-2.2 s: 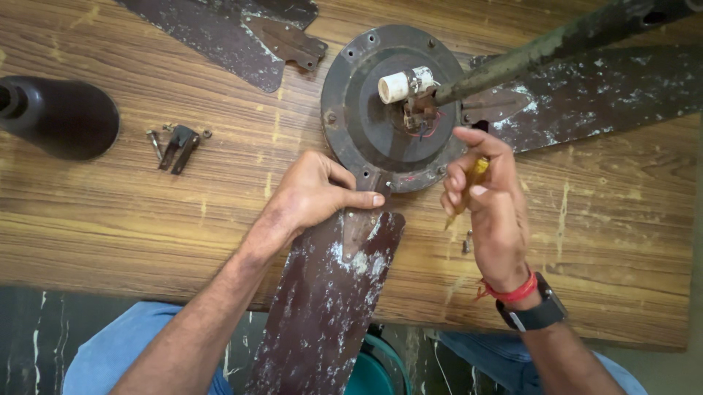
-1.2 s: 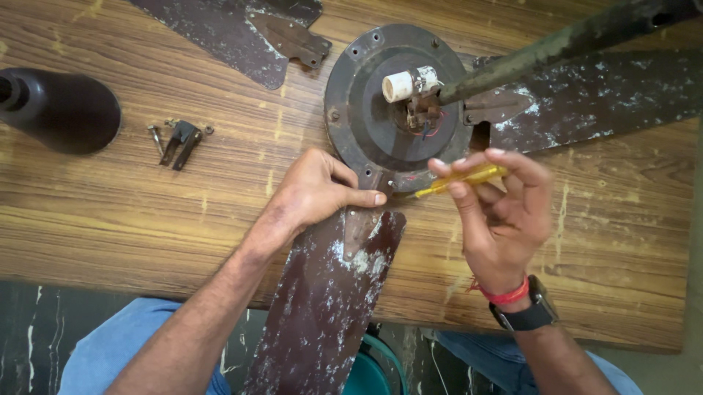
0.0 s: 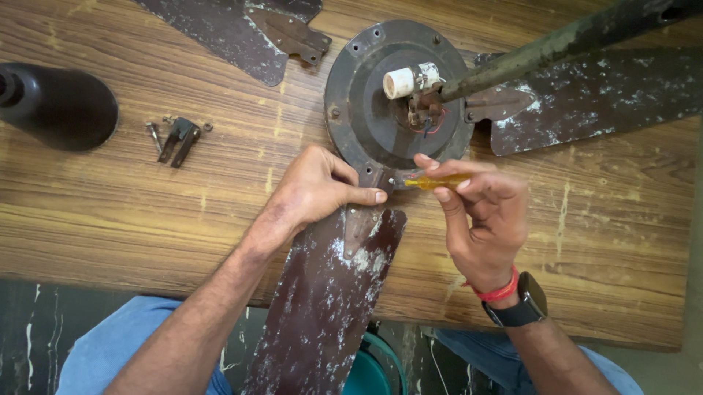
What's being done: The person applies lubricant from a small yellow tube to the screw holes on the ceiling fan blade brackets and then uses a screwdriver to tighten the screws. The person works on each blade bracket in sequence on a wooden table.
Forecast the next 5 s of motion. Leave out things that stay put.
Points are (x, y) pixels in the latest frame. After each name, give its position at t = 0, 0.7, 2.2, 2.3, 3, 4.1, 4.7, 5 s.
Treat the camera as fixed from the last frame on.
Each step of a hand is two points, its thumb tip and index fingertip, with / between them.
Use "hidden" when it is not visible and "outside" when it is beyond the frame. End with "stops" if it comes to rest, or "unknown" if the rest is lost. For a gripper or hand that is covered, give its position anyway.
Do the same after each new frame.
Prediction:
right hand: (441, 190)/(468, 184) (441, 196)/(450, 172) (443, 200)/(472, 187) (443, 200)/(472, 187) (442, 198)/(468, 192) stops

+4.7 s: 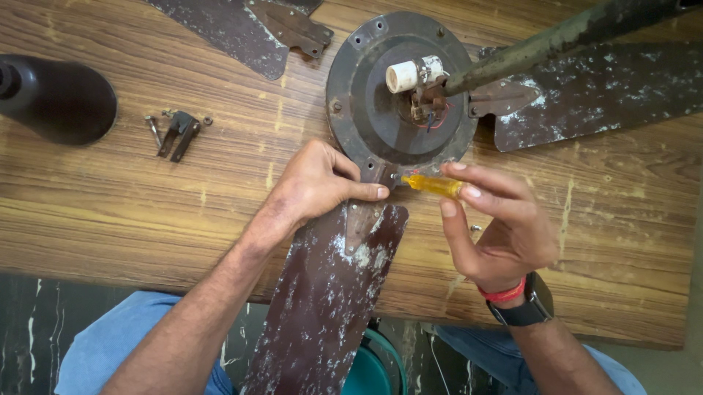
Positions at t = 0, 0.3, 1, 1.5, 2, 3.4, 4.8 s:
left hand: (382, 195)/(360, 198) (382, 194)/(360, 198) (382, 194)/(363, 197) (382, 192)/(364, 194) (380, 189)/(362, 191) stops
right hand: (447, 196)/(470, 188) (444, 195)/(470, 186) (441, 192)/(473, 177) (441, 187)/(471, 171) (443, 186)/(473, 167) (437, 204)/(459, 196) (441, 203)/(461, 195)

